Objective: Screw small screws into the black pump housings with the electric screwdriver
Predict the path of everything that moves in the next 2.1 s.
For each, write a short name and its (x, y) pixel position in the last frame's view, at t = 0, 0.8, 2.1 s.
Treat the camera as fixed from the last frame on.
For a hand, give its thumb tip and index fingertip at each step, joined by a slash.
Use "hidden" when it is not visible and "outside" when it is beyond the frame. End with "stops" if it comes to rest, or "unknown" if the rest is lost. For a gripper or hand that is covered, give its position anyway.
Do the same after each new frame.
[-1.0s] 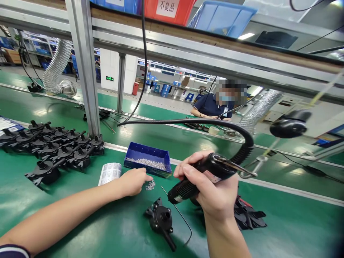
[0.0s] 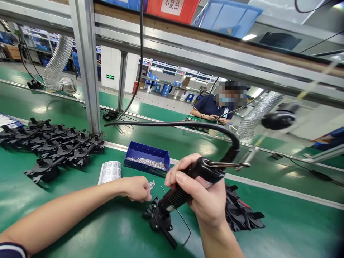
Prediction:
black electric screwdriver: (191, 185) (186, 182) (183, 179)
left hand: (146, 201)/(146, 202) (154, 220)/(150, 208) (161, 218)/(152, 206)
right hand: (175, 171)/(181, 171) (168, 172)/(175, 171) (169, 172)/(173, 169)

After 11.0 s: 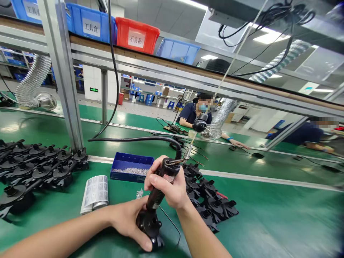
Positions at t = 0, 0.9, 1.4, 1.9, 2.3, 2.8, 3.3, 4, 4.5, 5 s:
black electric screwdriver: (161, 183) (161, 186) (155, 184) (162, 183) (162, 184) (186, 177) (177, 174) (183, 177) (179, 179) (173, 183)
black pump housing: (150, 228) (150, 223) (149, 222) (150, 223) (149, 222) (145, 207) (145, 206) (145, 206) (146, 209) (144, 211)
left hand: outside/(156, 213) (154, 237)/(159, 203) outside/(161, 202) (145, 245)/(154, 213) (146, 243)/(152, 216) (147, 236)/(152, 184) (144, 226)/(153, 189) (146, 225)/(153, 193) (147, 225)/(153, 193) (148, 225)/(150, 204)
right hand: (148, 175)/(152, 171) (152, 180)/(156, 176) (142, 175)/(148, 173) (146, 191)/(150, 185) (148, 186)/(151, 181) (171, 175)/(178, 170) (163, 177)/(168, 174) (166, 177)/(171, 175) (160, 188)/(166, 182) (158, 193)/(165, 190)

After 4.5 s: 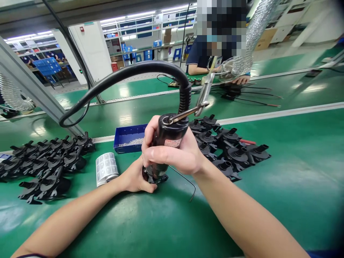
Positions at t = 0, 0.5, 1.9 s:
black electric screwdriver: (167, 143) (162, 149) (156, 139)
left hand: (157, 188)/(159, 158) (158, 187)/(157, 170) (162, 198)/(161, 166)
right hand: (139, 161)/(151, 150) (144, 165)/(152, 159) (138, 146)/(142, 145)

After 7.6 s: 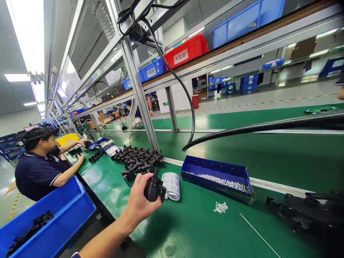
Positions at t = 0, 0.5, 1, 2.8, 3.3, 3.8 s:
black pump housing: (154, 188) (203, 226) (237, 232) (242, 214) stops
left hand: (157, 196)/(155, 176) outside/(203, 211) (223, 244)/(240, 215) unknown

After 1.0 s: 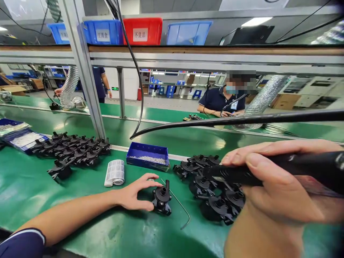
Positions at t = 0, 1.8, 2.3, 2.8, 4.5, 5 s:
black electric screwdriver: (279, 172) (172, 157) (171, 158) (170, 160) (163, 162) (169, 164)
black pump housing: (162, 199) (165, 184) (165, 184) (165, 184) hidden (145, 182)
right hand: (248, 138)/(244, 157) (151, 144)/(163, 143) unknown

